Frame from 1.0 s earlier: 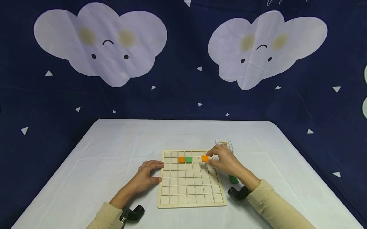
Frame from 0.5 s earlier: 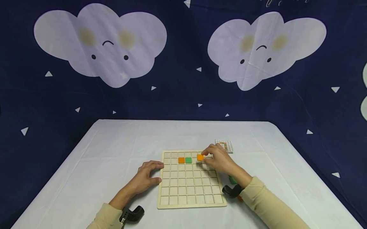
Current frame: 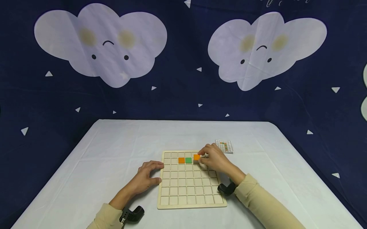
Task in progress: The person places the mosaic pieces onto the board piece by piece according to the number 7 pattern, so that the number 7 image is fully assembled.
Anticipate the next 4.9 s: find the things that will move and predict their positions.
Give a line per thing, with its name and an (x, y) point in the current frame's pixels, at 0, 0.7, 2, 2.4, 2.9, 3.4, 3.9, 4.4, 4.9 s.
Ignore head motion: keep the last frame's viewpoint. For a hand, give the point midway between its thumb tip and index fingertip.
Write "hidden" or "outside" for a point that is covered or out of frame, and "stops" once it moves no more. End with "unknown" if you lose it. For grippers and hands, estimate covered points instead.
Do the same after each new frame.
right hand: (200, 158) (198, 160) (197, 162) (197, 162) (199, 160) (205, 159) (215, 162) (226, 169) (233, 176)

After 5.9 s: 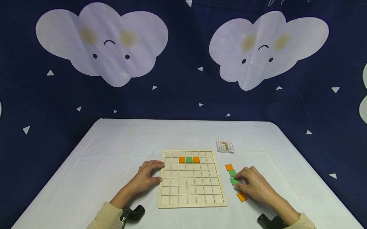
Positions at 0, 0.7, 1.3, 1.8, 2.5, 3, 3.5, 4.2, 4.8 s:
green square tile: (235, 181) (233, 182) (233, 184) (231, 182) (218, 174) (211, 169) (206, 166) (201, 163) (197, 164)
right hand: (235, 183) (234, 184) (236, 186) (234, 184) (221, 175) (214, 171) (209, 167) (204, 164) (199, 166)

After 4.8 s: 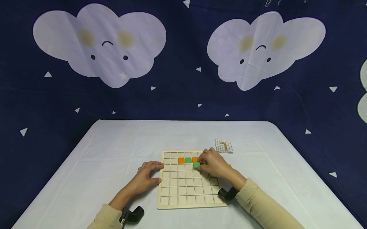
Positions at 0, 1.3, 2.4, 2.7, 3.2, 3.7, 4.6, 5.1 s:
right hand: (198, 166) (197, 168) (206, 164) (211, 164) (220, 165) (228, 167) (235, 165) (234, 164)

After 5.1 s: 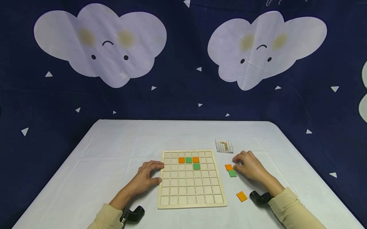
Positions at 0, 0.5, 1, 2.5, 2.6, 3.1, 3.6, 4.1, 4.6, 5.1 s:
orange square tile: (229, 167) (228, 167) (228, 168) (221, 165) (220, 165) (215, 165) (207, 167) (201, 168) (198, 170) (197, 172)
right hand: (235, 164) (234, 168) (232, 169) (224, 166) (223, 166) (217, 166) (210, 168) (204, 169) (201, 171) (199, 173)

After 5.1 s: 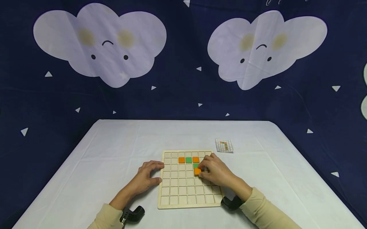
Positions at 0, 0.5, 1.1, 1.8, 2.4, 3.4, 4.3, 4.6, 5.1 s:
right hand: (199, 173) (199, 174) (199, 175) (199, 173) (203, 169) (215, 167) (225, 172) (227, 175) (230, 177)

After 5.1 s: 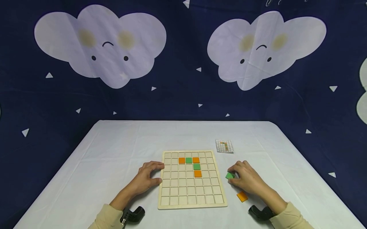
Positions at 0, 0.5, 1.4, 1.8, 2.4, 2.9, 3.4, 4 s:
green square tile: (230, 176) (231, 176) (230, 175) (228, 174) (224, 173) (220, 174) (213, 176) (206, 179)
right hand: (230, 177) (232, 177) (232, 177) (231, 176) (227, 174) (222, 175) (216, 177) (208, 179)

